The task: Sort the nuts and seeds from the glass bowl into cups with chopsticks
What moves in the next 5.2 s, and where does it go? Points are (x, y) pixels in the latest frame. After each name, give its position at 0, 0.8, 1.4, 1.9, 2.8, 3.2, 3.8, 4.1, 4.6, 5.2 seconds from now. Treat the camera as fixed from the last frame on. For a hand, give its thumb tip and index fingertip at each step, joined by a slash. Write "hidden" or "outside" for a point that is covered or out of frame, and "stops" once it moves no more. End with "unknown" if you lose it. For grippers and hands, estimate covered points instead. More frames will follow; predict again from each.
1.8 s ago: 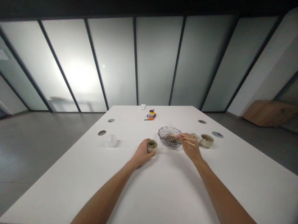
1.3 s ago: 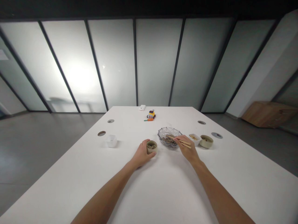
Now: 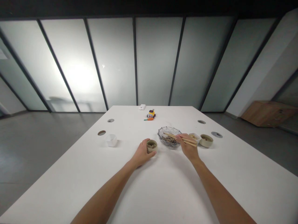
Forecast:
pair of wooden chopsticks: (182, 139) (180, 141) (180, 140) (180, 141) (171, 146) (171, 147) (178, 142) (180, 141) (181, 139) (177, 141)
right hand: (177, 135)/(176, 138) (175, 137)/(173, 139) (174, 138)/(173, 140) (174, 138)/(173, 140) (167, 143)/(165, 146) (164, 144)/(164, 148) (171, 138)/(170, 141) (175, 136)/(172, 139) (175, 137)/(173, 139) (171, 139)/(170, 141)

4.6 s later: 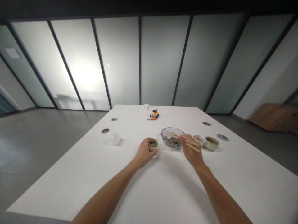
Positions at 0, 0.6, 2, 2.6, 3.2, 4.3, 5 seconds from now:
right hand: (179, 138)/(177, 140) (175, 139)/(174, 142) (176, 139)/(175, 142) (185, 133)/(182, 136) (175, 138)/(174, 141) (176, 139)/(174, 141) (183, 134)/(180, 137)

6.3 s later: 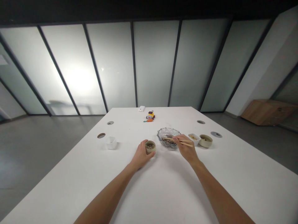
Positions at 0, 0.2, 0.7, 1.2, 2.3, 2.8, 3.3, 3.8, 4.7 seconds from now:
sunflower seed: hidden hidden (164, 150) (164, 150) (164, 150) (161, 145) hidden hidden hidden
right hand: (174, 137)/(173, 140) (178, 134)/(176, 137) (172, 139)/(171, 142) (173, 139)/(171, 141) (169, 142)/(171, 150) (175, 138)/(174, 143) (175, 137)/(174, 140) (173, 139)/(172, 142) (176, 137)/(175, 141)

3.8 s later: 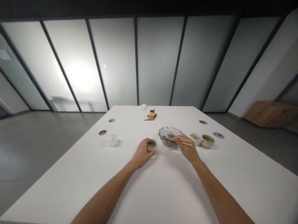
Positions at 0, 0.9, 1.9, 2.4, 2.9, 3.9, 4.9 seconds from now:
pair of wooden chopsticks: (180, 141) (182, 139) (182, 140) (181, 141) (186, 137) (182, 139) (181, 139)
right hand: (174, 138)/(173, 141) (178, 137)/(176, 140) (177, 137)/(176, 141) (176, 138)/(175, 141) (183, 132)/(180, 135) (177, 137)/(175, 137) (177, 136)/(176, 138)

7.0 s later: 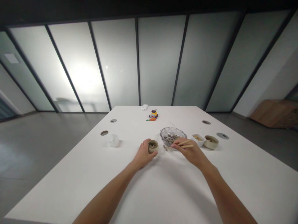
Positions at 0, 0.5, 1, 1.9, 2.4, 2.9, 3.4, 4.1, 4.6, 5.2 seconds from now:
pair of wooden chopsticks: (181, 146) (185, 143) (178, 146) (184, 142) (188, 140) (189, 139) (190, 140) (191, 138) (186, 139) (185, 140)
sunflower seed: (167, 149) (163, 142) hidden hidden hidden hidden hidden hidden hidden hidden
right hand: (171, 144)/(173, 150) (176, 140)/(176, 143) (170, 144)/(170, 147) (179, 136)/(176, 140) (182, 137)/(180, 140) (183, 137)/(182, 140) (184, 136)/(184, 139) (185, 134)/(184, 137) (181, 137)/(180, 138) (179, 136)/(178, 138)

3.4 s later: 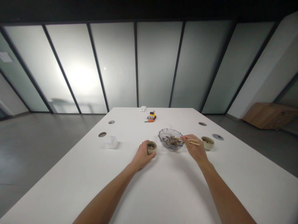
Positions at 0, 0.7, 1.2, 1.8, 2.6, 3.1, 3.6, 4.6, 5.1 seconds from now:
pair of wooden chopsticks: (188, 141) (189, 139) (184, 141) (183, 141) (181, 141) (183, 141) (190, 137) (184, 144) (185, 144)
right hand: (182, 137)/(181, 140) (183, 136)/(181, 138) (179, 138)/(178, 139) (177, 137)/(176, 140) (177, 138)/(176, 140) (177, 138)/(176, 140) (184, 133)/(182, 135) (177, 140)/(179, 145) (178, 139)/(179, 144)

